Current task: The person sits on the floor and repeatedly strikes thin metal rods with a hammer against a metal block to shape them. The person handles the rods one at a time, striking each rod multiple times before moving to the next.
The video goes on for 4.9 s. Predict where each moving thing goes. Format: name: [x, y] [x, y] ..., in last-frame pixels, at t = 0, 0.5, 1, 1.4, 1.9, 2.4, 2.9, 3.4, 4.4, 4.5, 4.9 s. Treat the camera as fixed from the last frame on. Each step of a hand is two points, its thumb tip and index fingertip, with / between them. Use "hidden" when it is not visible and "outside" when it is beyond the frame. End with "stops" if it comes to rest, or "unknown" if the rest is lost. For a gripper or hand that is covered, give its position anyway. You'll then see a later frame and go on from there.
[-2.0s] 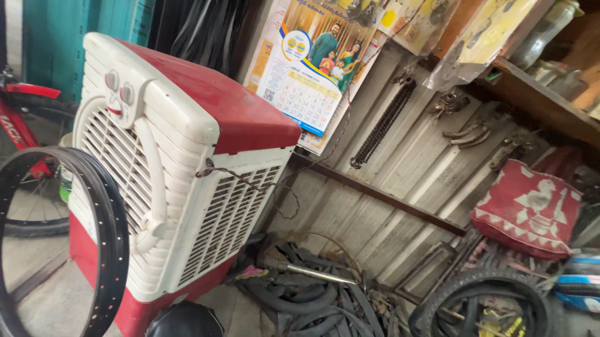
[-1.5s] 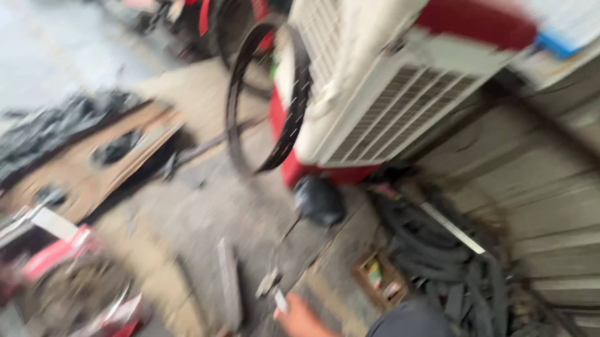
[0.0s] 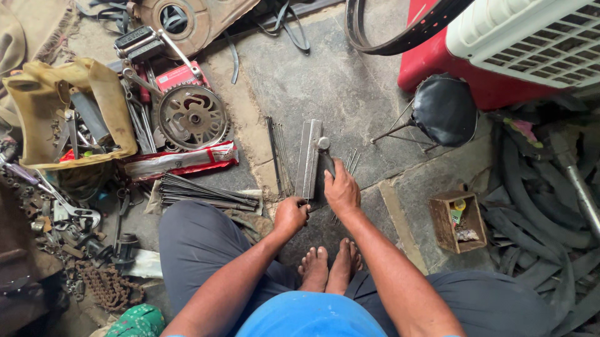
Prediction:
metal hammer: [326, 154] [324, 163] [328, 159] [324, 155] [329, 161] [324, 174] [328, 158] [327, 173] [330, 176] [340, 172] [341, 170]
right hand: [327, 171]/[334, 159] [328, 178]/[335, 163] [329, 175]/[336, 166] [327, 170]/[334, 157] [329, 179]/[336, 168] [328, 187]/[334, 172] [330, 173]/[337, 162] [329, 191]/[336, 178] [333, 194]/[339, 185] [338, 189]/[346, 184] [338, 186]/[346, 182]

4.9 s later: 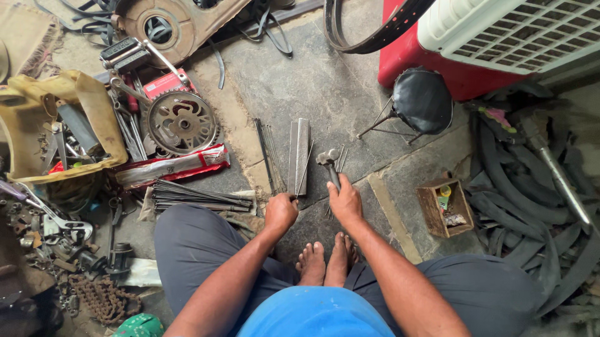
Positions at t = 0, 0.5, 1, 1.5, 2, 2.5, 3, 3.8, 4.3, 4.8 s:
metal hammer: [331, 167] [319, 168] [314, 174] [317, 167] [313, 182] [316, 182] [320, 180] [322, 168] [318, 162] [314, 172]
left hand: [296, 200]/[296, 197] [285, 209]/[286, 209] [287, 210]/[287, 210] [290, 209]/[289, 208] [293, 207]/[290, 207] [295, 205]/[293, 205] [296, 207]/[294, 207] [300, 203]/[299, 207] [300, 206]/[298, 211] [300, 206]/[296, 206]
right hand: [329, 182]/[336, 179] [321, 183]/[327, 174] [319, 187]/[324, 174] [321, 181]/[327, 170] [318, 194]/[322, 180] [321, 195]/[325, 182] [324, 193]/[330, 184] [326, 184]/[332, 176] [321, 180]/[326, 168] [319, 187]/[324, 173]

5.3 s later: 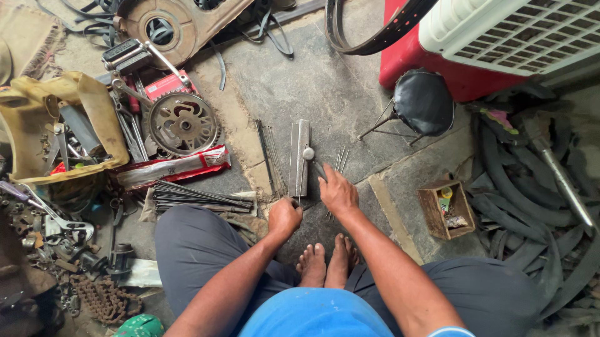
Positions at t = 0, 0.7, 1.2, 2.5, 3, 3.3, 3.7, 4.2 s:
metal hammer: [314, 163] [371, 180] [376, 190] [334, 161] [317, 168] [314, 166] [317, 161] [316, 171]
thin metal spoke: [302, 170] [310, 192] [317, 182] [300, 172] stops
left hand: [300, 208]/[297, 208] [316, 210]/[313, 212] [294, 204]/[300, 210] [302, 202]/[304, 204] stops
right hand: [321, 178]/[326, 163] [360, 176]/[369, 173] [320, 190]/[312, 183] [334, 179]/[342, 181] [322, 188]/[330, 185] [321, 184]/[329, 179] [323, 180]/[331, 175] [324, 189]/[330, 183]

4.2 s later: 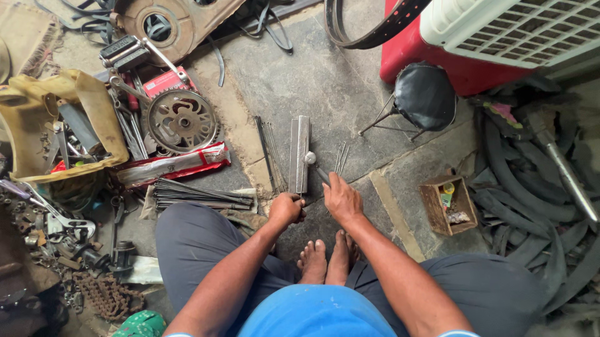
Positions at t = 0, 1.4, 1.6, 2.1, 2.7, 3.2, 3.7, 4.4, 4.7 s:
metal hammer: [316, 168] [335, 162] [329, 161] [314, 175] [323, 156] [319, 159] [324, 153] [315, 156] [316, 157]
right hand: [324, 185]/[331, 179] [336, 182]/[345, 182] [332, 180]/[341, 179] [322, 191]/[329, 185] [327, 175]/[335, 174] [325, 179]/[332, 175] [327, 172]/[335, 172] [322, 173]/[329, 165] [323, 175]/[330, 168]

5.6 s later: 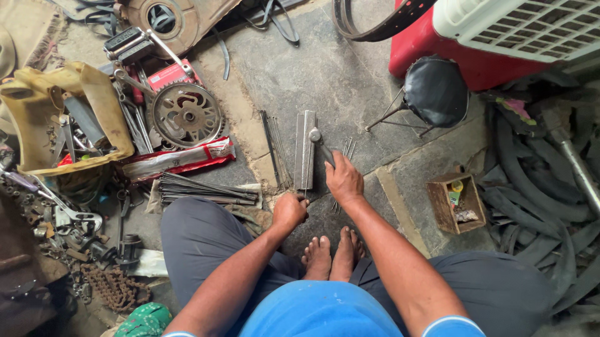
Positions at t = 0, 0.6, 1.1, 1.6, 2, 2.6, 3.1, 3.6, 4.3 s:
metal hammer: [322, 146] [322, 161] [324, 168] [350, 161] [390, 175] [389, 181] [389, 181] [389, 181] [389, 176]
thin metal spoke: [307, 165] [308, 164] [308, 162] [305, 162] [278, 149] hidden hidden [285, 136] [285, 136]
thin metal spoke: hidden hidden hidden hidden [342, 173] [340, 175] [343, 179] [335, 180] [310, 162]
left hand: [308, 200]/[307, 206] [310, 198]/[308, 206] [309, 193]/[310, 197] [307, 191]/[309, 193] [286, 177]/[283, 183] [226, 151]/[226, 148] [279, 119]/[284, 110] [323, 210]/[323, 207] [305, 196]/[307, 198]
right hand: [327, 163]/[333, 154] [329, 179]/[335, 169] [330, 184]/[336, 176] [348, 177]/[358, 175] [385, 183]/[392, 186] [332, 179]/[347, 177] [342, 184]/[347, 185] [332, 176]/[333, 179] [372, 183]/[392, 177]

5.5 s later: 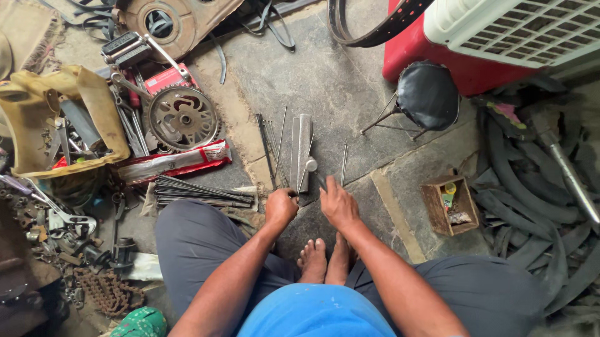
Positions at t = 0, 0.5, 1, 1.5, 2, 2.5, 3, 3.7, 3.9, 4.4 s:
metal hammer: [317, 174] [317, 172] [340, 165] [326, 162] [318, 175] [323, 174] [316, 167] [316, 155] [324, 156] [316, 169]
left hand: [298, 198]/[296, 193] [299, 198]/[298, 197] [297, 197]/[297, 198] [302, 197]/[302, 198] [303, 196]/[303, 197] [301, 197]/[302, 198] [303, 199]/[304, 200] [303, 202]/[304, 205] stops
right hand: [322, 189]/[328, 181] [322, 188]/[329, 183] [336, 179]/[345, 180] [326, 178]/[334, 177] [322, 189]/[329, 184] [326, 188]/[334, 186] [319, 181]/[327, 176] [317, 171]/[326, 168] [322, 173]/[330, 171] [320, 183]/[327, 176]

